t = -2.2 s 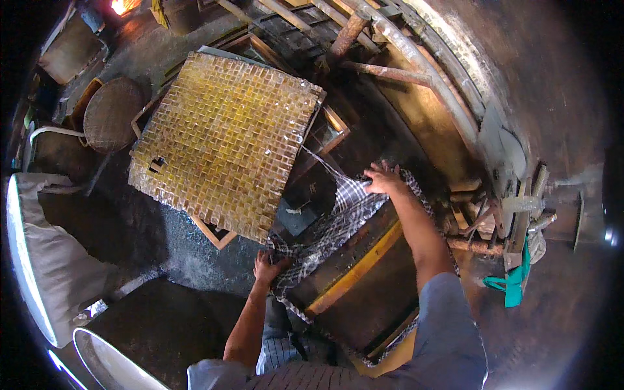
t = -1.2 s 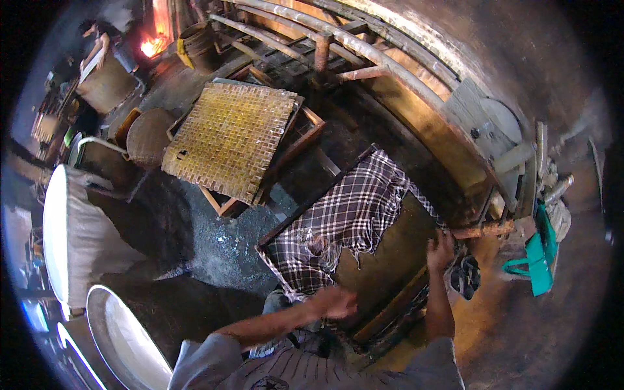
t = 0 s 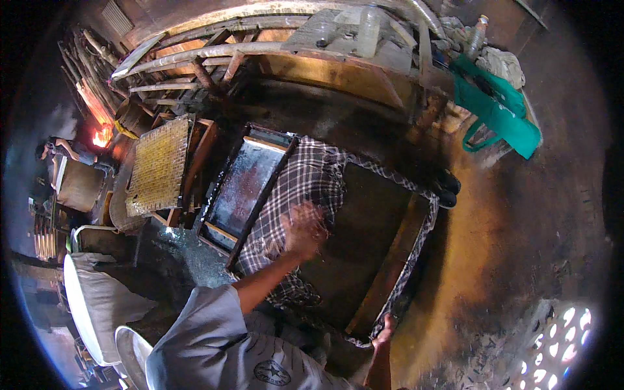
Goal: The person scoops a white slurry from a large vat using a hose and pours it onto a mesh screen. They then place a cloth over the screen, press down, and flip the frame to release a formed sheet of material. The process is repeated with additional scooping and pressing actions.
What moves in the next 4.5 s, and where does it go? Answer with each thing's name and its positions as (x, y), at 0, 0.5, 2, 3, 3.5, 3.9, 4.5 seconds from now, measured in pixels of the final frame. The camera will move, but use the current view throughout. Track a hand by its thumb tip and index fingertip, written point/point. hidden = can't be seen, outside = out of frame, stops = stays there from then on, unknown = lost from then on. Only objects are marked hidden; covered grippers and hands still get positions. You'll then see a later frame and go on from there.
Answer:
brown plaid cloth: (297, 190) (285, 222) (248, 277) (261, 119) (227, 204) stops
black wooden mold with grid bottom: (327, 234) (321, 244) (225, 221) (246, 205) (248, 206) (242, 212) (163, 195)
left hand: (322, 232)/(316, 211) (384, 307)/(380, 273) (223, 276)/(222, 272) (194, 259)/(199, 253) (204, 238)/(206, 241) (196, 234)/(199, 239) (174, 221)/(184, 217)
right hand: (389, 314)/(386, 314) (416, 315)/(413, 311) (318, 313)/(331, 302) (317, 129)/(329, 119) (359, 257)/(363, 260) (359, 252)/(361, 254) (294, 217)/(314, 210)

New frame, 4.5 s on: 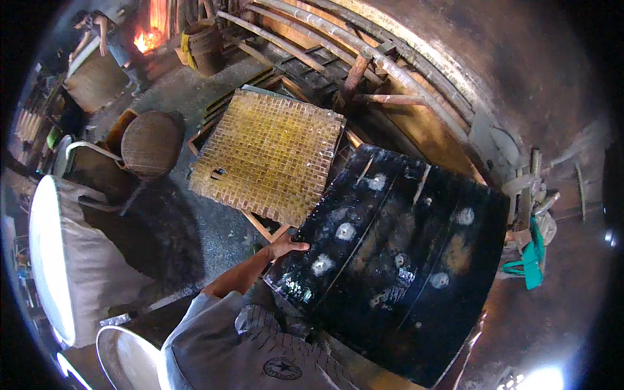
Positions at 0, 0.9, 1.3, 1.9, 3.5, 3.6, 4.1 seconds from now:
brown plaid cloth: (387, 258) (387, 258) (387, 258) (387, 258) (399, 275) (399, 277) (395, 291)
black wooden mold with grid bottom: (395, 255) (243, 133) (282, 141) (289, 143) (296, 163) stops
left hand: (308, 247)/(307, 239) (186, 131)/(193, 129) (268, 216)/(245, 201) (267, 226)/(246, 213) (333, 324)/(330, 317) (335, 324)/(332, 317) (326, 319)/(322, 316)
right hand: (477, 305)/(476, 300) (263, 240)/(266, 224) (280, 256)/(281, 247) (377, 299)/(378, 290) (456, 216)/(459, 202) (456, 220)/(458, 206) (450, 233)/(451, 221)

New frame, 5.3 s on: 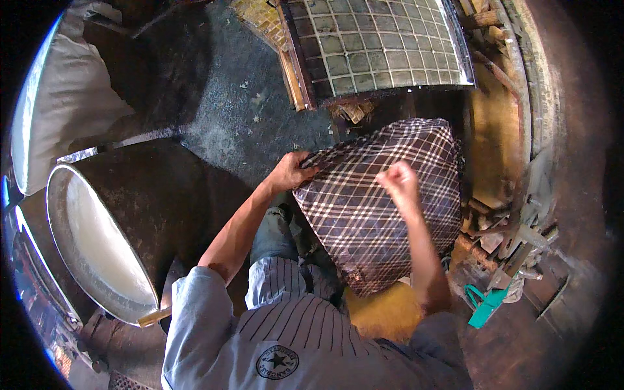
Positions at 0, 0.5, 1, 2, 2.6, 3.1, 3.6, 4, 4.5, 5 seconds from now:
brown plaid cloth: (380, 203) (387, 198) (387, 197) (388, 200) (394, 202) (392, 216) (391, 220) (396, 222) (393, 219) (414, 257)
left hand: (316, 172)/(311, 169) (316, 172)/(315, 167) (316, 180)/(315, 174) (309, 188)/(307, 177) (314, 205)/(314, 193) (348, 258)/(367, 241) (362, 283)/(380, 268) (346, 286)/(365, 272) (334, 288)/(332, 276) (362, 354)/(370, 347)
right hand: (380, 173)/(389, 174) (334, 187)/(324, 177) (327, 192)/(337, 179) (316, 198)/(325, 187) (331, 207)/(336, 200) (374, 195)/(397, 176) (418, 147)/(429, 137) (467, 136)/(464, 135) (501, 202)/(499, 200) (496, 292)/(498, 289)

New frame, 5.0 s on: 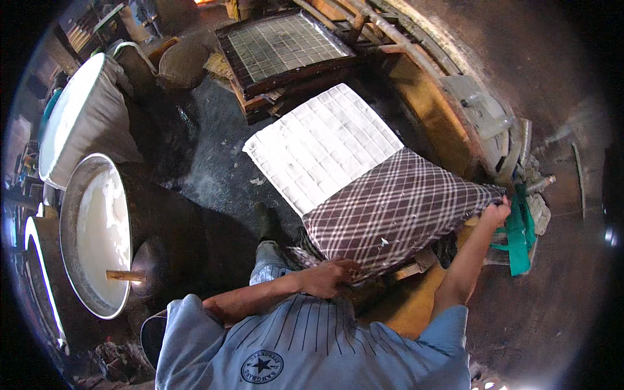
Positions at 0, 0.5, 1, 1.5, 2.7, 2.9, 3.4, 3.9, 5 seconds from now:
brown plaid cloth: (395, 214) (424, 264) (429, 228) (416, 214) stops
white grid-marked tofu slab: (324, 151) (324, 151) (324, 151) (324, 151) (324, 151) (324, 151) (339, 176) (328, 180) (329, 183)
left hand: (349, 293)/(357, 284) (419, 355)/(407, 348) (368, 284)/(364, 271) (229, 189)/(234, 186) (257, 134)/(269, 134) (248, 126)/(269, 135) (277, 140)/(277, 138) (275, 142)/(274, 141) (284, 144)/(277, 139)
right hand: (504, 197)/(505, 196) (546, 272)/(547, 261) (477, 212)/(481, 207) (327, 206)/(338, 191) (276, 133)/(274, 126) (279, 132)/(277, 126) (365, 205)/(373, 199) (390, 216)/(387, 219) (403, 194)/(401, 200)

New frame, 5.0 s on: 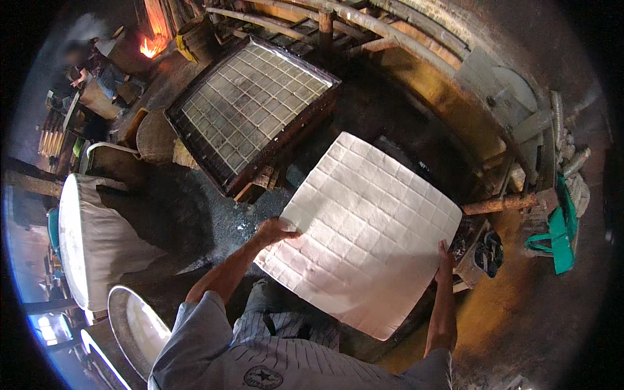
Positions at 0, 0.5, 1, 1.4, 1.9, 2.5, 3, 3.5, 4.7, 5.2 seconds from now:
white grid-marked tofu slab: (361, 234) (368, 232) (298, 185) (188, 152) (128, 135) (120, 114) (136, 85) (136, 71) (86, 119) (71, 142)
left hand: (299, 235)/(289, 224) (296, 236)/(287, 226) (195, 203)/(190, 210) (111, 181)/(112, 194) (87, 167)/(88, 174) (91, 141)/(90, 148) (110, 104)/(110, 112) (113, 87)/(114, 95) (77, 125)/(79, 130) (65, 148)/(66, 153)
right hand: (443, 243)/(442, 243) (455, 250)/(454, 244) (400, 171)/(401, 168) (221, 87)/(234, 92) (143, 80)/(148, 82) (132, 70)/(137, 71) (142, 45)/(144, 46) (139, 38)/(141, 39) (84, 99)/(85, 99) (67, 125)/(68, 125)

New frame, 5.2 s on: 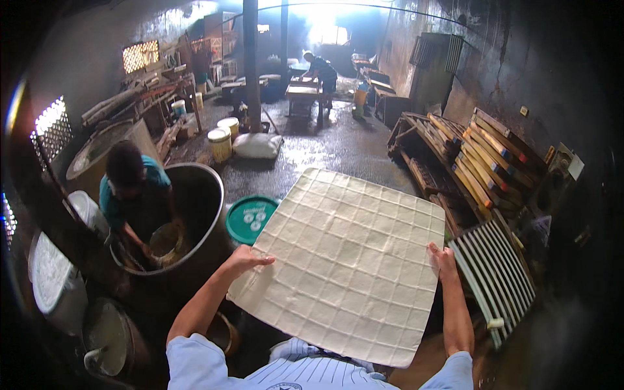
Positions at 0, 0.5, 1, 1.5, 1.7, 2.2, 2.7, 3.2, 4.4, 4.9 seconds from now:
white grid-marked tofu slab: (341, 265) (340, 181) (345, 129) (330, 108) (329, 95) (319, 90) (305, 87) (301, 93) (302, 102) (302, 107)
left hand: (273, 261)/(268, 256) (292, 181)/(286, 186) (314, 129)/(307, 134) (307, 105)/(301, 110) (307, 97)/(302, 102) (302, 91)/(298, 95) (292, 89)/(289, 92) (290, 95)/(287, 99) (300, 104)/(296, 110) (297, 105)/(294, 108)
right hand: (431, 247)/(431, 249) (399, 170)/(401, 175) (385, 121)/(387, 126) (360, 98)/(361, 102) (356, 90)/(357, 93) (340, 83)/(341, 86) (322, 81)/(322, 83) (313, 87)/(314, 90) (309, 97)/(309, 98) (320, 97)/(321, 99)

